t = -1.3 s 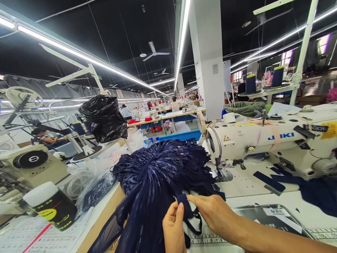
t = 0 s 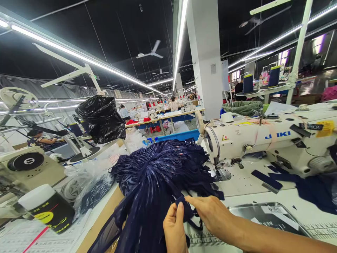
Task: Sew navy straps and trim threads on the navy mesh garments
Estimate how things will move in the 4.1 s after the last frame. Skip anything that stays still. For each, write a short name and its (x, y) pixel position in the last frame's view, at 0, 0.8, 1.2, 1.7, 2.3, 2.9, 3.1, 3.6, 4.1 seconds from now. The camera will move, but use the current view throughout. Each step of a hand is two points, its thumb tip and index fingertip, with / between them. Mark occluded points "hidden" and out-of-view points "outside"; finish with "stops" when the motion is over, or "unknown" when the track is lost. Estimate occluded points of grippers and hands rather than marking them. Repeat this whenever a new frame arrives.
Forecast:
left hand: (184, 204)/(184, 206) (184, 205)/(185, 214) (183, 205)/(185, 214) (183, 205)/(186, 212) (183, 205)/(186, 213) (182, 206)/(185, 210) (182, 206)/(185, 209) (182, 207)/(184, 208) (191, 208)/(194, 212)
right hand: (200, 211)/(184, 206) (198, 211)/(184, 210) (196, 211)/(185, 212) (194, 209)/(184, 210) (194, 209)/(184, 211) (195, 210)/(184, 209) (196, 210)/(183, 207) (196, 213)/(182, 211) (185, 210)/(182, 212)

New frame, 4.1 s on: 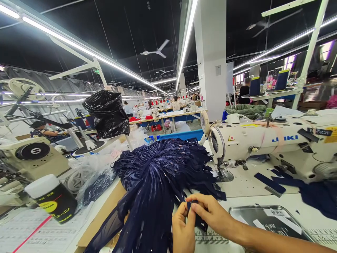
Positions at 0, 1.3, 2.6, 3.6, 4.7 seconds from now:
navy mesh garment with straps: (192, 213) (187, 210) (194, 222) (183, 219) (185, 214)
wooden-handled thread pick: hidden (229, 207) hidden (235, 214) hidden
left hand: (195, 204)/(197, 209) (186, 206)/(189, 205) (195, 218)/(193, 231) (178, 209)/(185, 214) (181, 209)/(187, 216)
right hand: (189, 206)/(185, 208) (199, 210)/(186, 201) (196, 204)/(192, 211) (201, 212)/(186, 205) (199, 211)/(185, 200)

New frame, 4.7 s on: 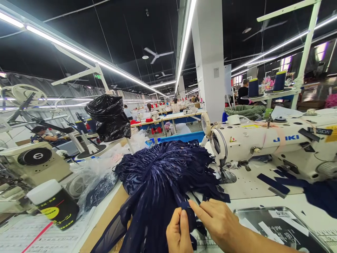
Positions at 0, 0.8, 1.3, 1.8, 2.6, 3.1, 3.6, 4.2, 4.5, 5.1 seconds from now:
navy mesh garment with straps: (190, 216) (190, 214) (192, 218) (194, 221) (195, 227) (191, 227) (193, 230) (193, 222) (193, 229) (195, 229)
wooden-handled thread pick: hidden hidden hidden hidden hidden hidden (226, 227) (225, 212) (224, 205) (224, 194)
left hand: (185, 212)/(192, 219) (187, 211)/(184, 203) (196, 221)/(197, 221) unknown
right hand: (204, 214)/(189, 203) (202, 211)/(189, 203) (195, 214)/(189, 219) (214, 188)/(209, 194) (200, 219)/(210, 224) (205, 232)/(207, 236) outside (204, 217)/(206, 223) (210, 245)/outside (210, 217)/(210, 224)

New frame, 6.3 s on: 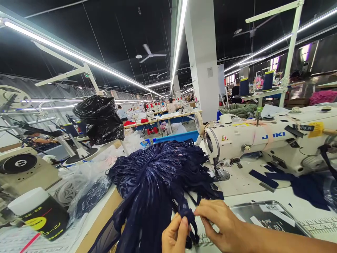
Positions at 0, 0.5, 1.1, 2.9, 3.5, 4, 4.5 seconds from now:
navy mesh garment with straps: (189, 218) (195, 219) (197, 232) (182, 245) (184, 201) (189, 200) (187, 208)
left hand: (188, 218)/(193, 216) (193, 218)/(198, 238) (202, 237)/outside unknown
right hand: (205, 218)/(197, 222) (202, 215)/(204, 216) (216, 251)/(204, 247) outside unknown

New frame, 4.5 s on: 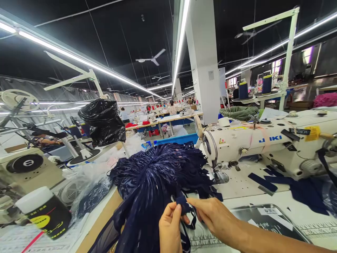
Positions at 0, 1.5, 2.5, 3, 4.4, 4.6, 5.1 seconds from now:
left hand: (182, 205)/(183, 208) (184, 206)/(187, 213) (184, 207)/(187, 213) (184, 206)/(186, 217) (186, 204)/(187, 214) (187, 202)/(189, 212) (189, 204)/(189, 210)
right hand: (200, 211)/(191, 217) (202, 218)/(189, 219) (204, 217)/(192, 223) (196, 214)/(190, 224) (195, 213)/(193, 227) (190, 211)/(192, 223) (202, 208)/(192, 208)

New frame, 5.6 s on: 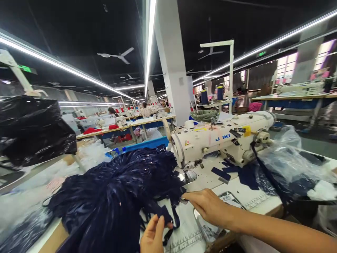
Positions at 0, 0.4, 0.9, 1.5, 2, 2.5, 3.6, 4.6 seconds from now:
navy mesh garment with straps: (160, 229) (164, 231) (164, 232) (164, 234) (167, 233) outside (156, 243) (160, 246)
wooden-handled thread pick: hidden (202, 207) (202, 210) (202, 208) (200, 212) (198, 217) (199, 217) hidden
right hand: (192, 202)/(182, 202) (172, 220)/(163, 220) (171, 221)/(165, 222) (173, 226)/(165, 225) (171, 222)/(166, 227) (181, 181)/(179, 191) (167, 228)/(159, 232) (159, 238)/(160, 234)

